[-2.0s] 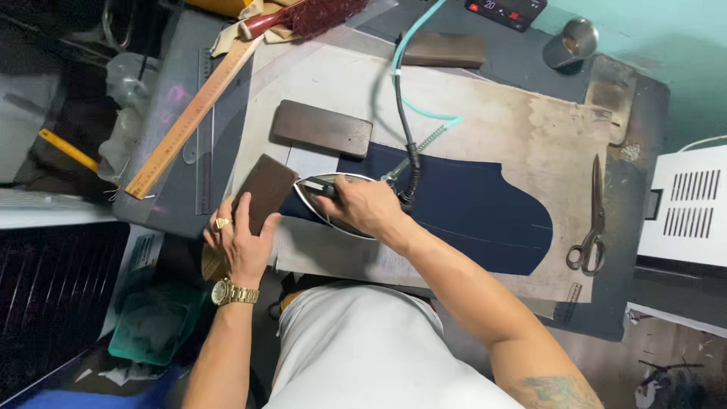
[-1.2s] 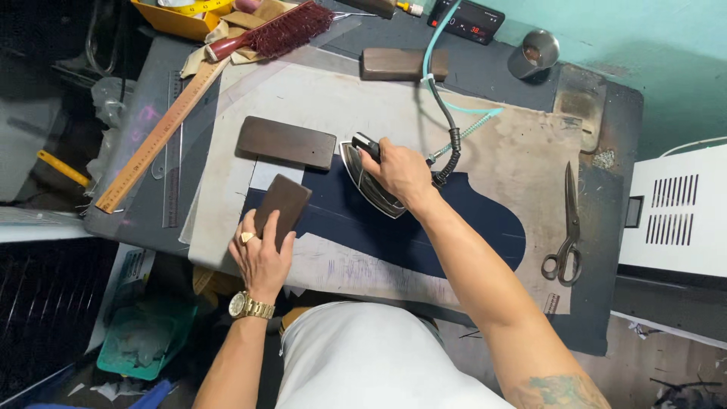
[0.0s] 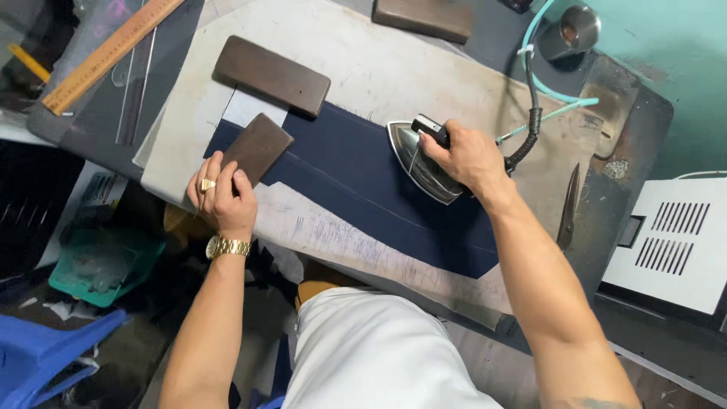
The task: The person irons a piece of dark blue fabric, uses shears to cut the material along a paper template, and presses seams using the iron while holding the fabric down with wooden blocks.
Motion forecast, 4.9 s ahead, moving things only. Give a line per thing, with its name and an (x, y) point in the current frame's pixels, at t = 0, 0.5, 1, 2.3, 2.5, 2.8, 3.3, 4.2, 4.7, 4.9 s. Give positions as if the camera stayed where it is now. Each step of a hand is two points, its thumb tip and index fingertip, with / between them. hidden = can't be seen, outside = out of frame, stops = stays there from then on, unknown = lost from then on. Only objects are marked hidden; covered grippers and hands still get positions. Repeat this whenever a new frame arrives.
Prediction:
steam iron: (429, 161) (352, 158) (375, 196) (476, 161) (475, 160) (466, 156) (394, 137) (477, 133) (522, 131) (559, 145)
brown pressing block: (254, 151) (252, 150) (255, 147) (259, 154) (259, 154) (260, 153) (260, 148) (339, 149) (433, 159) (454, 152)
left hand: (236, 171)/(237, 165) (227, 172)/(231, 164) (236, 171)/(237, 164) (244, 175)/(246, 167) (244, 175)/(246, 168) (244, 173)/(246, 165) (244, 168)/(244, 157) (333, 167)/(336, 142) (426, 161)/(439, 147) (439, 157)/(458, 138)
right hand: (422, 139)/(447, 145) (334, 159)/(367, 146) (355, 198)/(380, 189) (465, 147)/(490, 152) (464, 146)/(489, 150) (453, 151)/(478, 149) (371, 130)/(396, 130) (462, 128)/(486, 136) (513, 125)/(535, 140) (552, 140)/(560, 153)

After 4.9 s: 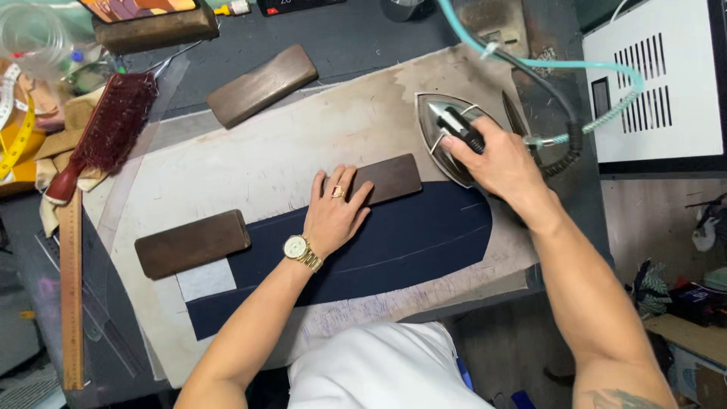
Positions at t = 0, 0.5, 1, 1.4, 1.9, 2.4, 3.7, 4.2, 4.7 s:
steam iron: (457, 139) (382, 245) (417, 265) (421, 254) (307, 284) (394, 255) hidden (491, 122) (495, 118)
brown pressing block: (381, 182) (302, 123) stops
brown pressing block: (193, 243) (193, 243) (193, 243) (193, 243) (193, 243) (193, 243) (193, 243) (189, 210) (197, 163)
left hand: (368, 207)/(371, 183) (284, 330)/(277, 319) (286, 334)/(278, 322) (283, 336)/(275, 324) (255, 346)/(252, 335) (239, 298)/(240, 293) (286, 159)/(273, 138) (214, 203)/(188, 187) (183, 226)/(173, 215)
right hand: (446, 143)/(464, 140) (370, 277)/(384, 250) (421, 314)/(438, 286) (412, 280)/(427, 259) (284, 330)/(303, 301) (376, 267)/(401, 257) unknown

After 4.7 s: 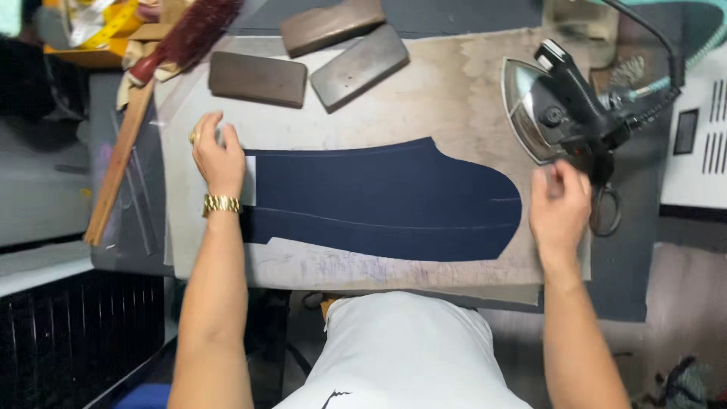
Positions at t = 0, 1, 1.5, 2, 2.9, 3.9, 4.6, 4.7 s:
dark blue fabric piece: (369, 204) (376, 236) (469, 281) (326, 193) (344, 211) (340, 221) stops
left hand: (227, 128)/(222, 114) (308, 292)/(307, 247) (261, 286)/(272, 287) (227, 176)/(222, 161) (195, 192)/(170, 171) (356, 220)/(355, 196) (309, 187)/(300, 165) (302, 186)/(286, 165)
right hand: (538, 173)/(555, 164) (282, 279)/(230, 264) (608, 377)/(594, 342) (449, 188)/(461, 177) (480, 228)/(508, 209) (367, 239)/(373, 219) (538, 155)/(561, 131) (564, 154)/(569, 136)

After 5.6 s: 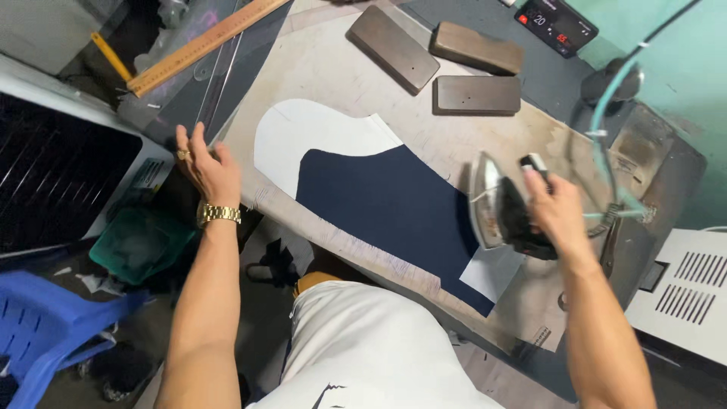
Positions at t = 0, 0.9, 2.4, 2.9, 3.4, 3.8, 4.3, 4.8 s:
steam iron: (509, 207) (358, 137) (375, 147) (403, 151) (467, 206) (391, 126) (441, 183) (517, 253)
brown pressing block: (392, 50) (392, 50) (392, 50) (392, 50) (395, 54) (390, 64) (356, 137) (333, 135)
left hand: (218, 146)/(201, 125) (210, 126)/(205, 117) (208, 127)/(209, 119) (245, 107)/(241, 90) (391, 66)/(409, 34) (384, 73)/(396, 36) (356, 154)/(355, 121) (347, 160)/(335, 131)
right hand: (526, 171)/(526, 193) (347, 112)/(372, 125) (366, 124)/(390, 139) (397, 130)/(418, 149) (464, 202)/(483, 209) (367, 123)/(395, 131) (441, 169)/(457, 187) (520, 247)/(536, 251)

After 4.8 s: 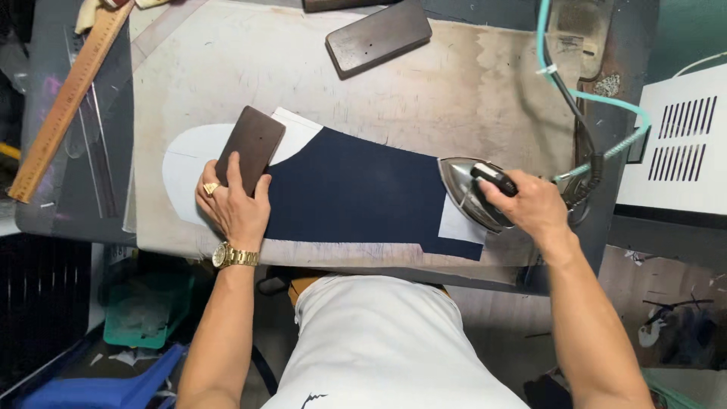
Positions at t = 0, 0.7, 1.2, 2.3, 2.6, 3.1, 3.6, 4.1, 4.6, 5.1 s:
steam iron: (483, 193) (369, 223) (467, 220) (538, 112) (539, 94) (545, 89) stops
dark blue fabric piece: (329, 191) (329, 191) (329, 191) (329, 191) (329, 191) (329, 191) (280, 174) (270, 194) (398, 257) (398, 257)
brown pressing block: (250, 150) (248, 145) (243, 144) (457, 176) (305, 136) (218, 16) (218, 16) hidden hidden hidden
metal tailor's shears: (585, 165) (585, 165) (585, 165) (585, 165) (585, 165) (585, 165) (585, 165) (576, 171) (560, 278) (516, 254)
left hand: (269, 177)/(236, 155) (263, 173)/(240, 159) (268, 175)/(245, 157) (471, 196)/(477, 168) (329, 149)/(323, 117) (225, 121)/(213, 111) (136, 109)/(112, 87) (422, 239)/(410, 218) (456, 273)/(451, 264) (450, 248)/(456, 247)
right hand: (483, 189)/(501, 184) (362, 263)/(377, 232) (465, 223)/(494, 225) (544, 79)/(567, 94) (548, 59)/(570, 77) (508, 184)/(527, 178) (425, 228)/(444, 209) (562, 203)/(572, 189) (577, 308)/(580, 309) (546, 283)/(535, 278)

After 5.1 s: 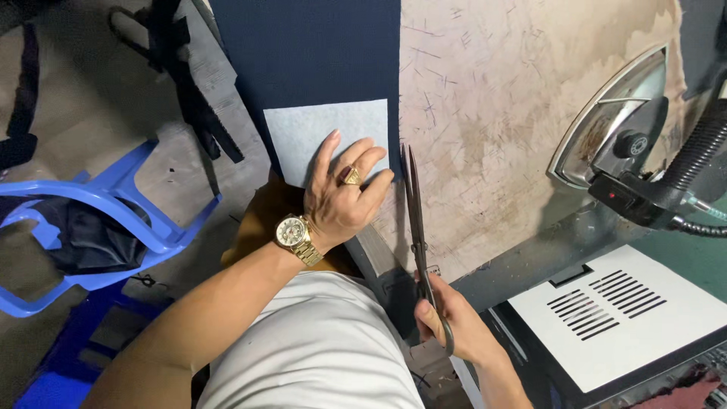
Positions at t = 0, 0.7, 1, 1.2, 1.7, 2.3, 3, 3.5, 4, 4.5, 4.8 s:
dark blue fabric piece: (318, 68) (318, 68) (318, 68) (318, 68) (318, 68) (290, 62) outside outside outside outside outside
metal tailor's shears: (420, 250) (407, 231) (406, 232) (407, 212) (399, 197) (390, 236) (366, 145) (362, 96) (381, 124) (378, 2) outside
left hand: (379, 167)/(385, 175) (382, 171)/(389, 176) (379, 172)/(389, 176) (381, 172)/(389, 177) (385, 174)/(390, 173) (344, 186)/(354, 187) (350, 195)/(345, 188) (341, 191)/(336, 186) (314, 29)/outside (355, 56)/(354, 56) (348, 48)/(354, 48)
right hand: (419, 304)/(404, 287) (392, 295)/(396, 269) (394, 301)/(393, 280) (398, 283)/(395, 254) (377, 263)/(383, 247) (387, 293)/(367, 277) (344, 226)/(345, 225) (338, 194)/(342, 201) (374, 231)/(351, 228) (341, 146)/(330, 156) (318, 130)/(326, 152)

